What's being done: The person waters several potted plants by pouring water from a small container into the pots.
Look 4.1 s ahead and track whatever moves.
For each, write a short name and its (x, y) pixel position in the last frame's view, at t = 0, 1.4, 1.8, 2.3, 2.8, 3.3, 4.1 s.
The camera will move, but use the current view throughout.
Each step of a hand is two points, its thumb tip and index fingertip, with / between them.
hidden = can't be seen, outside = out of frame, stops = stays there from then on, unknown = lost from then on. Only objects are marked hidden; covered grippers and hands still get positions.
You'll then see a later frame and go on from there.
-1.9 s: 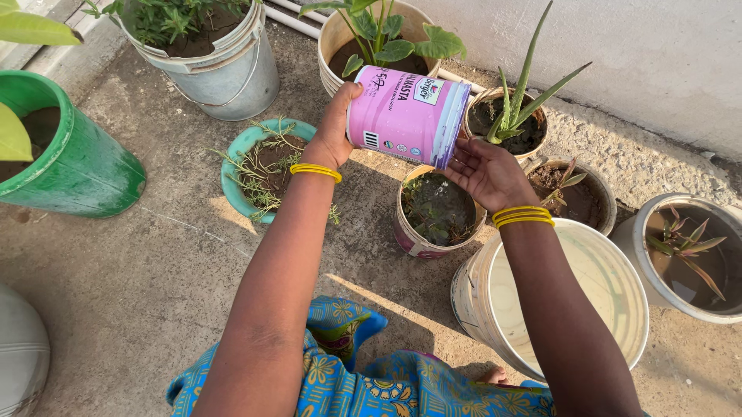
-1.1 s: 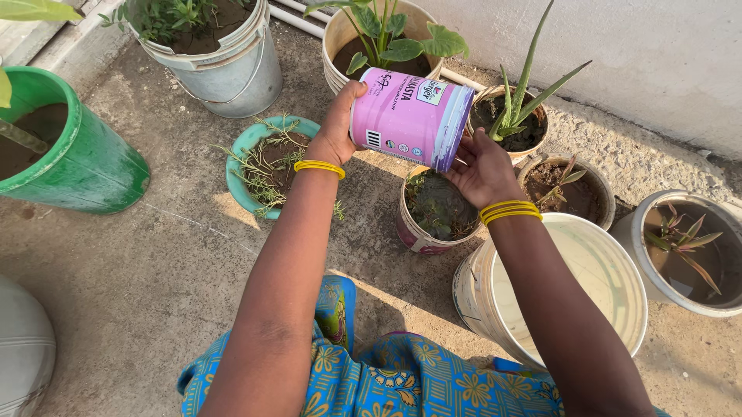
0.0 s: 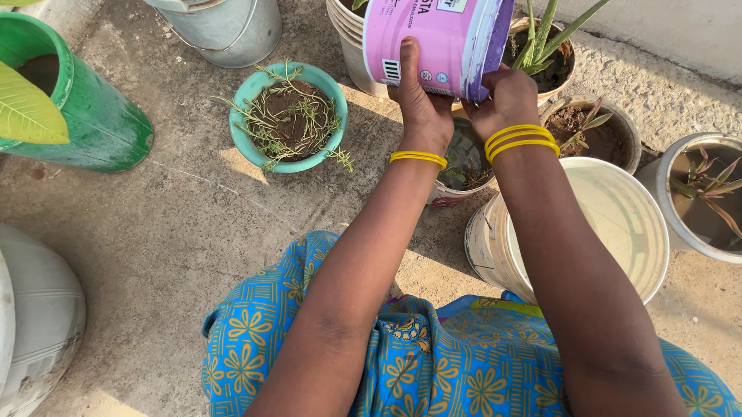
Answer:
small pink paint container: (436, 42) (441, 77) (441, 81) (441, 83) (446, 86) (443, 88) (414, 58)
left hand: (408, 46)/(403, 42) (428, 59)/(393, 64) (428, 58)/(396, 64) (429, 61)/(396, 65) (434, 61)/(408, 63) (426, 64)/(412, 68) (385, 52)/(415, 51)
right hand: (488, 72)/(478, 54) (543, 65)/(480, 84) (539, 69)/(475, 81) (531, 69)/(468, 75) (522, 63)/(466, 66) (527, 67)/(470, 77) (471, 62)/(471, 66)

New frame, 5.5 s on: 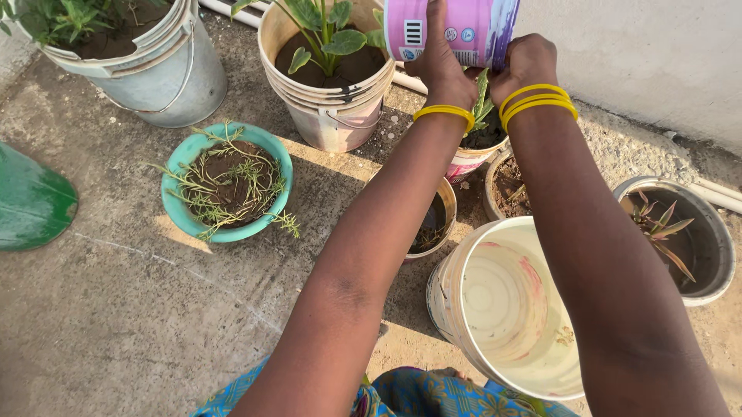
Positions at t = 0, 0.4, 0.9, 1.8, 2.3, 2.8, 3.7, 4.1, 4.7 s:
small pink paint container: (450, 25) (465, 25) (459, 35) (465, 46) (465, 50) (477, 27) (470, 32) (468, 36) (479, 39)
left hand: (442, 0)/(420, 39) (459, 10)/(430, 34) (455, 14)/(442, 31) (466, 20)/(423, 57) (470, 27)/(425, 58) (475, 21)/(434, 43) (473, 28)/(412, 53) (471, 30)/(419, 56) (485, 33)/(432, 51)
right hand: (517, 38)/(511, 32) (526, 43)/(508, 35) (514, 45)/(499, 41) (512, 65)/(501, 51) (511, 72)/(501, 58) (515, 70)/(507, 56) (509, 75)/(498, 62) (507, 79)/(500, 64) (519, 75)/(505, 67)

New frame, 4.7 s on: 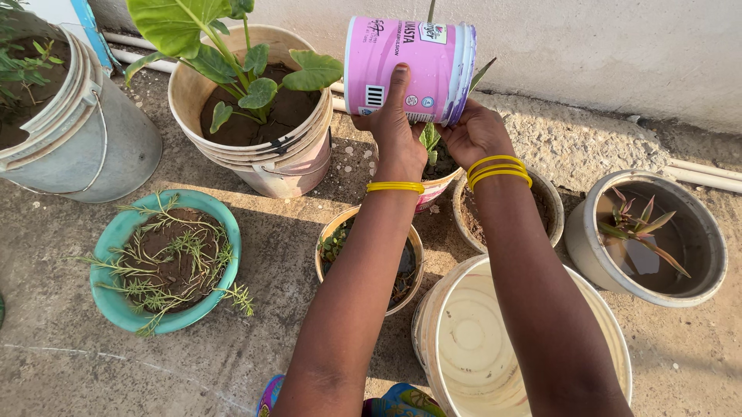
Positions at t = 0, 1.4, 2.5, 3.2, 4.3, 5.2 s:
left hand: (408, 69)/(365, 87) (417, 64)/(361, 90) (423, 67)/(359, 89) (421, 74)/(356, 91) (419, 74)/(362, 83) (436, 83)/(390, 83)

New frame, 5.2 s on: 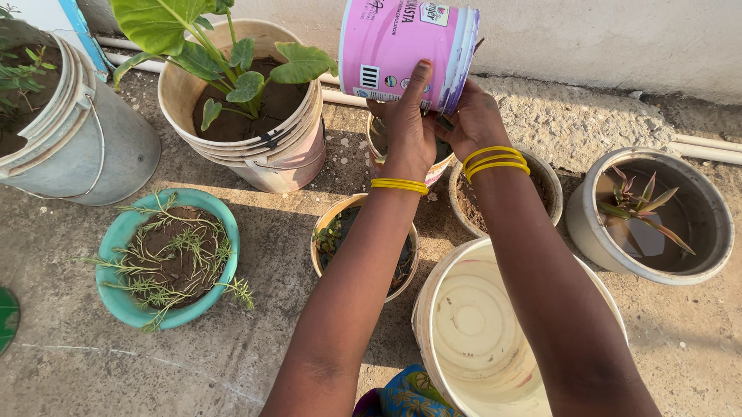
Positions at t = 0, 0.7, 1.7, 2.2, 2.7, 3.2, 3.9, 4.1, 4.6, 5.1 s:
small pink paint container: (407, 52) (445, 54) (483, 269) (474, 288) (477, 298) (520, 293) (339, 96) (268, 84) (226, 68) (222, 27)
left hand: (429, 68)/(384, 71) (444, 69)/(460, 65) (478, 262)/(423, 283) (469, 266)/(420, 278) (469, 274)/(425, 290) (477, 277)/(453, 294) (262, 140)/(333, 111) (179, 121)/(267, 80) (158, 95)/(206, 68) (163, 70)/(204, 46)
right hand: (452, 82)/(440, 72) (504, 72)/(521, 43) (514, 278)/(523, 275) (499, 283)/(498, 280) (502, 293)/(500, 289) (522, 306)/(533, 291) (359, 71)/(369, 38) (274, 29)/outside unknown

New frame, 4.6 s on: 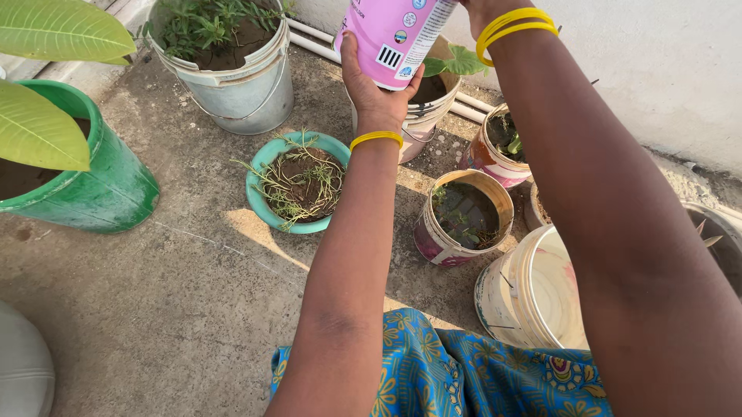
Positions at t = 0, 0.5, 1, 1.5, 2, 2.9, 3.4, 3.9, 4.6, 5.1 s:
small pink paint container: (392, 31) (399, 1) outside outside outside outside outside (395, 2) (393, 15) (393, 11)
left hand: (346, 38)/(369, 29) (355, 21)/(371, 13) (353, 4)/(348, 1) outside outside/(333, 13) (379, 4)/(334, 22) (379, 5)/(334, 25) (379, 9)/(335, 27) (378, 20)/(337, 36) (381, 17)/(336, 30)

